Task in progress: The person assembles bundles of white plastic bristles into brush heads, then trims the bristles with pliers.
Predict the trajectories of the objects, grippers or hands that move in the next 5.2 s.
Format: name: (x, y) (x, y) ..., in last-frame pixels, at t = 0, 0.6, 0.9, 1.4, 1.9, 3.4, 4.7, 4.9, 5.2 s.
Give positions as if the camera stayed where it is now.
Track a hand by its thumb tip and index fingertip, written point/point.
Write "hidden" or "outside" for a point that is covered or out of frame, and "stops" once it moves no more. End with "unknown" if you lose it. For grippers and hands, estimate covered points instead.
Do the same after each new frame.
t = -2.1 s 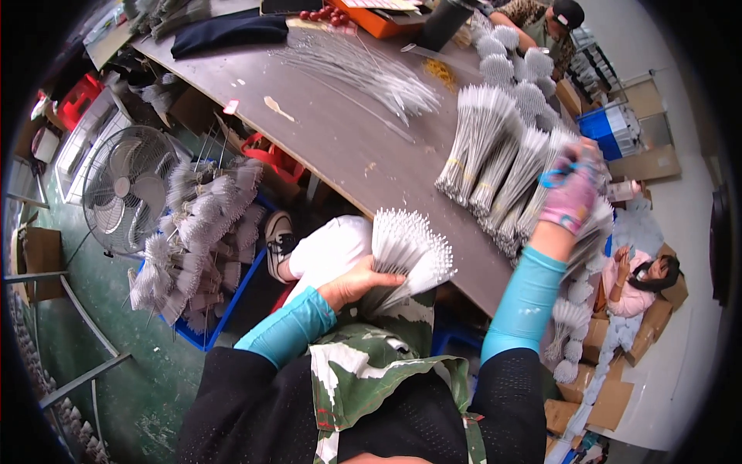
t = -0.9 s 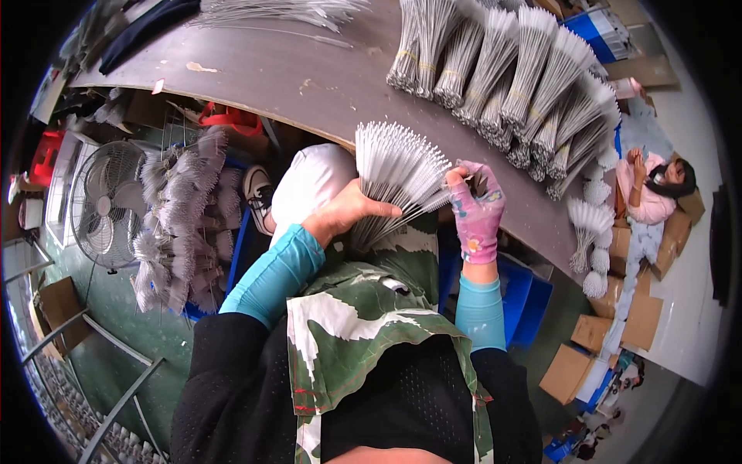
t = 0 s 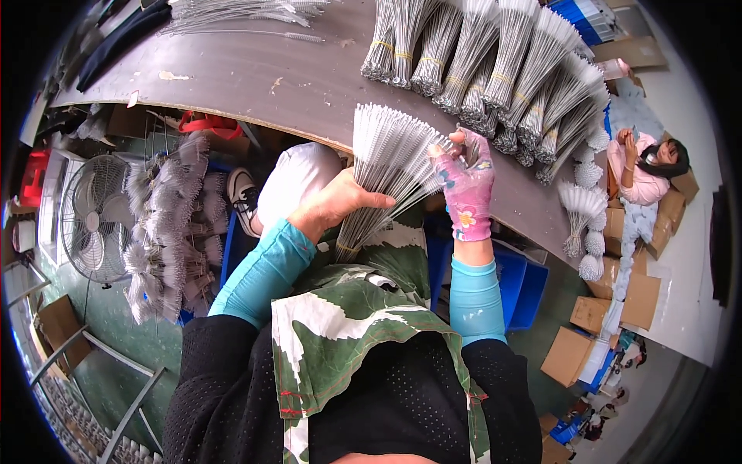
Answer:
bundle of white wire brushes: (386, 174) (383, 175) (386, 176) (384, 173) (384, 172) (408, 184) (382, 173) stops
small blue-handled snips: (467, 154) (452, 178) (452, 181) (451, 188) (453, 189) (376, 15) (459, 172) (455, 159) (455, 152)
left hand: (393, 206)/(397, 180) (393, 199)/(396, 176) (393, 204)/(396, 178) (387, 200)/(397, 179) (388, 199)/(397, 178) (404, 213)/(413, 190) (387, 199)/(393, 181) stops
right hand: (431, 148)/(451, 136) (435, 157)/(447, 135) (441, 153)/(449, 137) (441, 159)/(445, 140) (440, 152)/(442, 138) outside (433, 163)/(444, 151) (432, 159)/(438, 141) (432, 157)/(437, 142)

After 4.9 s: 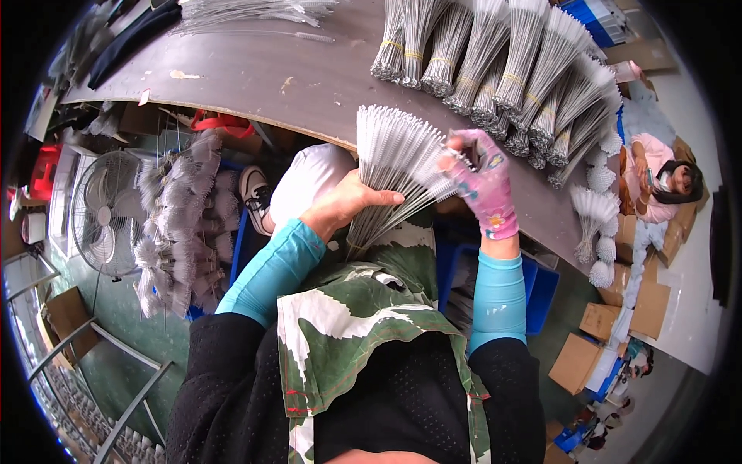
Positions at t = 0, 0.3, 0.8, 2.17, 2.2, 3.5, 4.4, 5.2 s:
small blue-handled snips: (466, 160) (467, 153) hidden hidden hidden hidden (487, 174) (472, 162)
left hand: (402, 199)/(405, 177) (398, 195)/(403, 180) (403, 195)/(409, 179) (386, 187)/(395, 182) (386, 188)/(395, 183) (380, 189)/(389, 175) (396, 191)/(406, 183) (380, 178)/(390, 174)
right hand: (443, 159)/(449, 142) (443, 158)/(448, 142) (450, 104)/(448, 99) (446, 171)/(449, 158) (451, 174)/(454, 163) (436, 152)/(431, 130) (472, 111)/(461, 117) (436, 146)/(435, 141)

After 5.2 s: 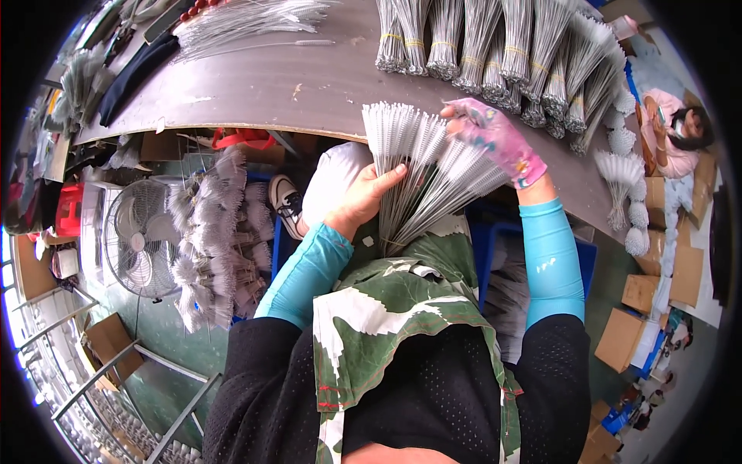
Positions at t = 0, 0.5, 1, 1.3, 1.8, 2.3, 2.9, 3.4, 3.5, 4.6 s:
left hand: (404, 169)/(414, 164) (401, 169)/(409, 163) (404, 171)/(412, 165) (407, 169)/(410, 158) (401, 168)/(408, 166) (400, 164)/(412, 161) (395, 168)/(394, 161) (395, 164)/(408, 167) (397, 165)/(408, 167) (422, 210)/(425, 207)
right hand: (452, 129)/(450, 124) (462, 147)/(456, 131) (462, 122)/(451, 110) (407, 106)/(419, 103) (454, 154)/(441, 122) (460, 144)/(457, 132) (434, 130)/(431, 119) (429, 124)/(418, 106) (422, 123)/(414, 103) (518, 152)/(516, 140)

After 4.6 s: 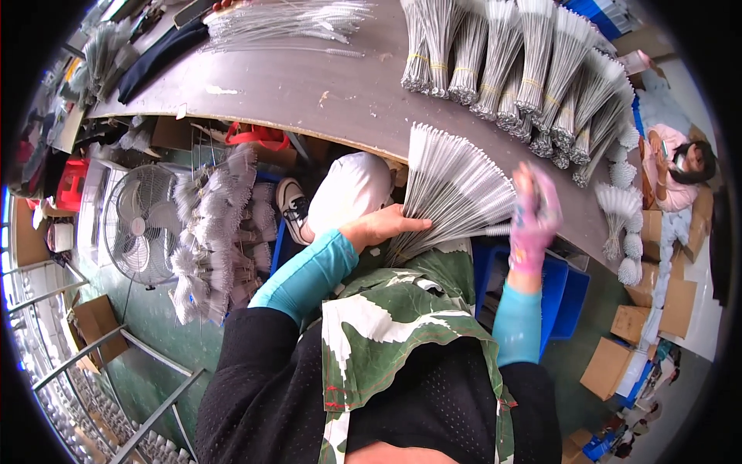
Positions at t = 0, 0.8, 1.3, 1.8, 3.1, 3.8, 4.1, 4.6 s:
bundle of white wire brushes: (441, 195) (445, 116) (259, 97) (256, 104) (498, 163) (521, 272) (496, 283) hidden
left hand: (429, 226)/(431, 223) (388, 215)/(397, 147) (245, 167)/(235, 132) (275, 183)/(259, 145) (419, 228)/(453, 198) (439, 241)/(462, 217) (415, 248)/(427, 226) (473, 265)/(480, 237)
right hand: (526, 178)/(525, 167) (384, 191)/(391, 141) (297, 154)/(296, 141) (304, 143)/(303, 128) (450, 233)/(455, 196) (524, 302)/(535, 289) (492, 300)/(502, 285) (566, 216)/(570, 193)

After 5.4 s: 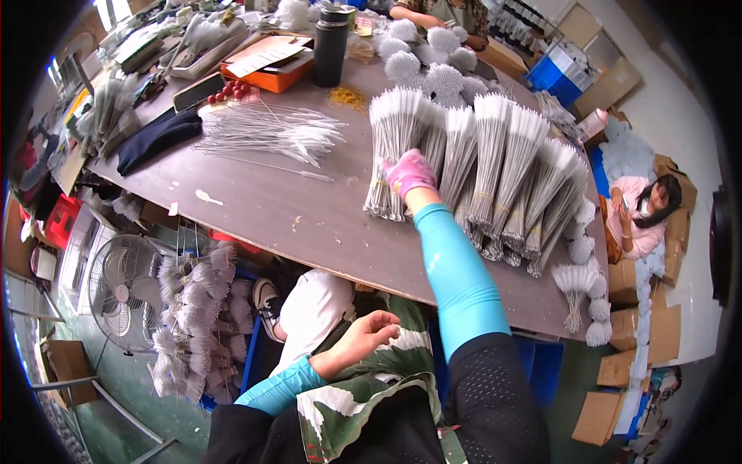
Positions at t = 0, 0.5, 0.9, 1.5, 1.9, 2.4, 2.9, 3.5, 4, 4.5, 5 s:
bundle of white wire brushes: (400, 153) (502, 130) (383, 268) (354, 279) (336, 303) (356, 292) (382, 295) (388, 302) (390, 302) (382, 304) (388, 307)
small blue-handled snips: hidden hidden hidden (414, 247) (378, 259) (395, 276) (415, 285) (440, 295) (421, 303) (410, 292) (445, 249)
left hand: (395, 328)/(398, 323) (370, 306)/(376, 301) (394, 314)/(404, 271) (376, 306)/(360, 271) (346, 311)/(354, 286) (366, 320)/(361, 289) (381, 327)/(388, 297) (389, 311)/(377, 294) (386, 308)/(377, 294) (385, 314)/(382, 294) (385, 317)/(384, 294)
right hand: (384, 158)/(410, 159) (497, 130)/(488, 137) (391, 328)/(396, 303) (412, 215)/(402, 204) (360, 237)/(347, 238) (384, 252)/(370, 257) (374, 314)/(406, 267) (429, 297)/(431, 273) (405, 309)/(416, 292) (395, 300)/(405, 281) (462, 216)/(430, 252)

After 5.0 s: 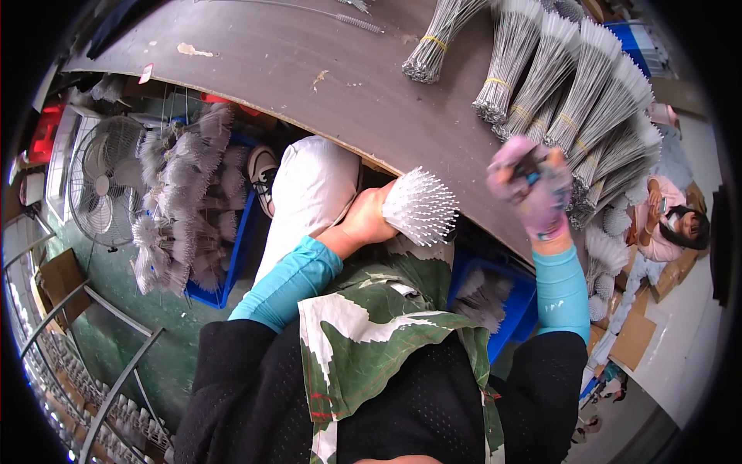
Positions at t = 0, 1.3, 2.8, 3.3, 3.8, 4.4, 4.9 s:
bundle of white wire brushes: (415, 206) (421, 176) (419, 189) (422, 197) (418, 187) (417, 196) (422, 189)
small blue-handled snips: (527, 174) (526, 153) (475, 215) (487, 211) (477, 109) outside (514, 180)
left hand: (408, 216)/(412, 188) (414, 210)/(408, 174) (416, 220)/(420, 185) (421, 229)/(423, 201) (419, 226)/(421, 201) (421, 214)/(427, 184) (421, 215)/(424, 182)
right hand: (563, 146)/(505, 168) (535, 94)/(533, 78) (445, 229)/(457, 183) (468, 206)/(471, 199) (533, 177)/(531, 171) outside (488, 155)/(479, 128)

